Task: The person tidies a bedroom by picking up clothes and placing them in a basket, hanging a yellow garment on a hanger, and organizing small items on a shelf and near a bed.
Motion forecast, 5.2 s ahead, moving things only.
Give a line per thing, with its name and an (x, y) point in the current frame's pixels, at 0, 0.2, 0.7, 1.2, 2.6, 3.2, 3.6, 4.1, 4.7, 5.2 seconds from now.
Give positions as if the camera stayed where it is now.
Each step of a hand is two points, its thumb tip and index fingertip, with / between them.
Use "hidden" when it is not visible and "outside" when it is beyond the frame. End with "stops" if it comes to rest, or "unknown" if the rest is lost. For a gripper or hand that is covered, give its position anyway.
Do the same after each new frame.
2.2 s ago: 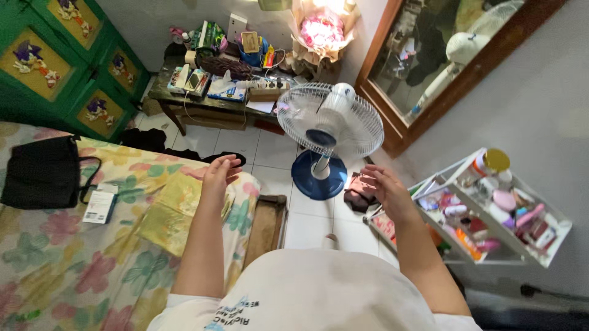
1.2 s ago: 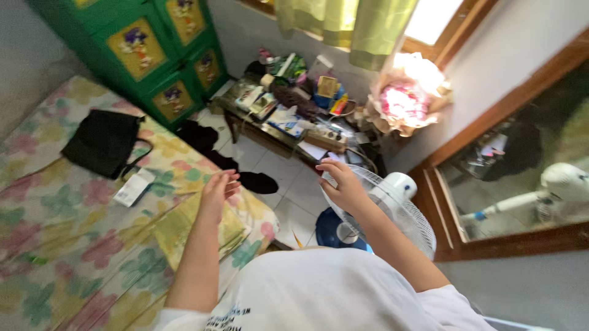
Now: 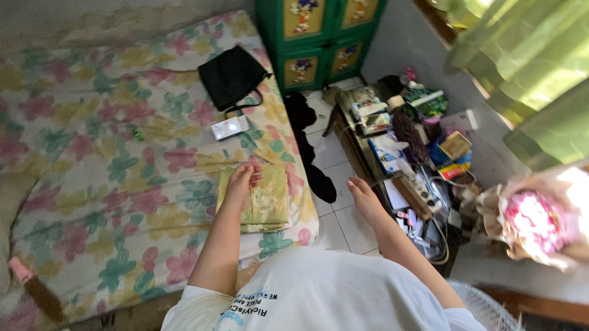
dark garment: (299, 110) (299, 110) (299, 110) (299, 110) (299, 110) (299, 110) (299, 110) (299, 109) (297, 95) (301, 84)
left hand: (251, 168)/(257, 166) (244, 176)/(250, 174) (206, 217)/(212, 212) (236, 190)/(240, 187) (274, 84)/(278, 84) (268, 88)/(265, 84) (271, 97)/(262, 89) (271, 98)/(262, 92) (270, 95)/(262, 86) (309, 73)/(299, 68)
right hand: (351, 184)/(350, 180) (340, 176)/(339, 172) (313, 173)/(310, 171) (322, 121)/(317, 124) (344, 68)/(341, 72) (303, 87)/(304, 89) (294, 101)/(298, 102) (293, 114)/(305, 110) (305, 83)/(300, 85) (309, 54)/(299, 60)

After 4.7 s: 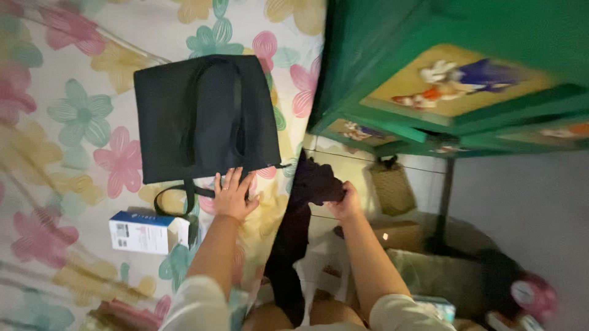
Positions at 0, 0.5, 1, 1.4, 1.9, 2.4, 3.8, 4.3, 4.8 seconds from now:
dark garment: (320, 182) (311, 269) outside outside outside outside outside hidden hidden
left hand: (259, 197)/(253, 172) (337, 282)/(326, 237) outside outside unknown
right hand: (342, 184)/(332, 182) (358, 278)/(327, 268) outside/(324, 319) outside unknown

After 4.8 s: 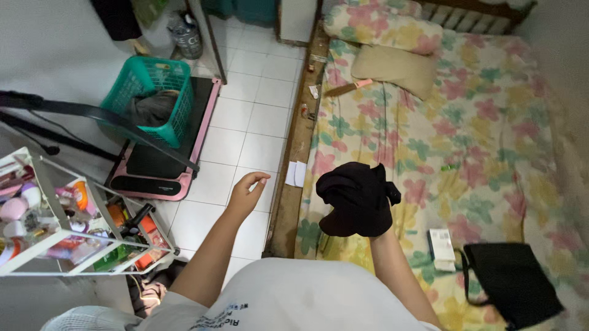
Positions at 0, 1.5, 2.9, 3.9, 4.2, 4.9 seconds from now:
dark garment: (357, 199) (232, 127) (189, 99) stops
left hand: (264, 180)/(268, 176) (188, 82)/(211, 100) outside outside outside outside
right hand: (331, 198)/(330, 184) (218, 80)/(214, 87) outside/(228, 7) (323, 24)/(318, 23) (344, 27)/(339, 27) (352, 12)/(348, 19)

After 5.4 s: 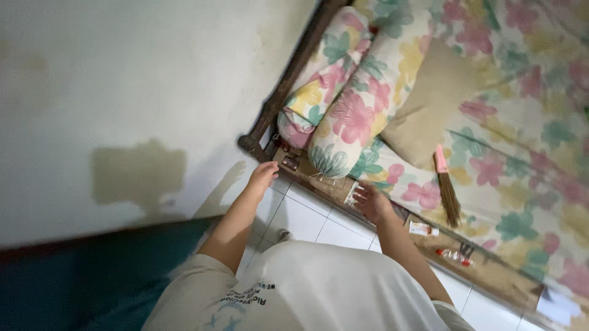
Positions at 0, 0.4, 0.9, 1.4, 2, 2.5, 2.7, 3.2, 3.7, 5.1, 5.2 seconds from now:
clear plastic wrapper: hidden hidden (329, 184) (338, 191) (360, 197) (411, 215) (434, 237) outside outside outside outside
peach hair claw clip: hidden (293, 148) (293, 148) (295, 150) (299, 175) (361, 186) (370, 199) (385, 202) (484, 261) outside outside
black hair tie: hidden hidden hidden hidden (283, 176) (343, 167) (358, 173) (372, 180) (470, 223) outside outside
left hand: (276, 165)/(277, 163) (290, 158)/(290, 155) (292, 158)/(288, 157) (292, 151)/(286, 149) (286, 177)/(281, 177) (343, 176)/(338, 176) (357, 181)/(353, 180) (375, 189)/(378, 187) (474, 233)/(472, 233) outside outside
right hand: (368, 183)/(357, 183) (362, 197)/(355, 196) (344, 183)/(343, 184) (343, 181)/(349, 185) (375, 202)/(375, 207) (425, 230)/(426, 233) (442, 262)/(446, 262) outside outside outside outside

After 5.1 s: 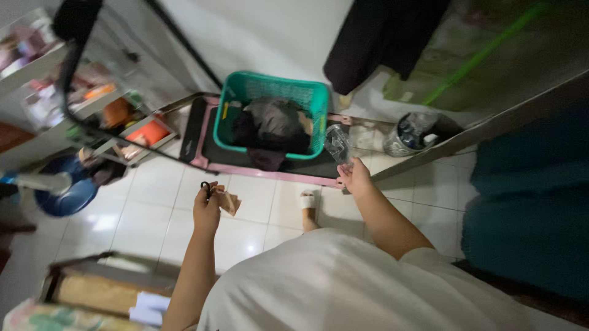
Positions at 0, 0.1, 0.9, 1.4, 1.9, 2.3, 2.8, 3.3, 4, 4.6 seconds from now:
clear plastic wrapper: (338, 144) (353, 139) (412, 122) hidden hidden hidden hidden hidden hidden hidden
peach hair claw clip: (227, 202) (235, 198) (295, 125) (269, 148) (215, 202) (162, 293) (121, 253) (45, 122) hidden hidden
black hair tie: (205, 189) (218, 177) (287, 104) (248, 146) (196, 202) (145, 305) (92, 323) (33, 253) (89, 288) (136, 316)
left hand: (215, 194)/(218, 187) (225, 182)/(230, 179) (290, 112)/(296, 113) (261, 136)/(266, 132) (205, 207)/(203, 196) (156, 302)/(150, 295) (98, 313)/(106, 303) (38, 245)/(46, 239) (68, 270)/(75, 264) (151, 327)/(153, 320)
right hand: (351, 157)/(348, 165) (360, 149)/(355, 155) (417, 119)/(407, 120) (325, 128)/(316, 136) (210, 197)/(214, 202) (162, 287)/(164, 287) (130, 248)/(131, 247) (38, 128)/(45, 132) (39, 209)/(51, 214) (122, 318)/(130, 318)

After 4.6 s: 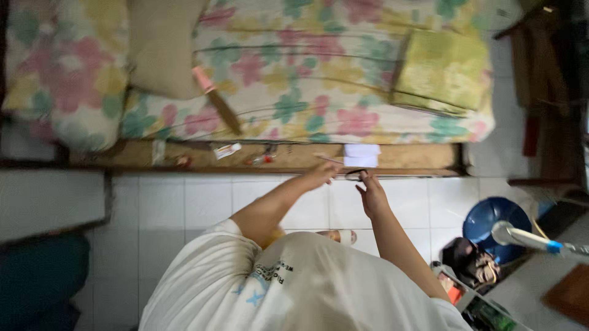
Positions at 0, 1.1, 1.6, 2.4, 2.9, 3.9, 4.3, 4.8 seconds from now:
black hair tie: (355, 175) (248, 132) hidden hidden hidden hidden hidden hidden
small red bear-print case: (183, 162) (183, 162) (184, 161) (186, 160) (199, 164) (205, 155) (202, 154) (214, 153)
pink comb: hidden hidden hidden hidden (202, 151) (205, 138) (202, 137) (209, 135)
white and orange tube: (226, 151) (226, 151) (226, 151) (226, 151) (226, 151) (226, 151) (230, 149) (243, 146)
left hand: (338, 168)/(341, 169) (161, 147)/(169, 145) (147, 133)/(156, 139) (170, 154)/(170, 154) (191, 161)/(188, 154) (202, 148)/(204, 147) (201, 151)/(203, 149) (217, 148)/(216, 149)
right hand: (366, 174)/(361, 171) (243, 117)/(245, 123) (215, 103)/(219, 107) (193, 150)/(199, 144) (206, 153)/(208, 148) (222, 149)/(224, 144) (239, 153)/(240, 146) (240, 159)/(245, 158)

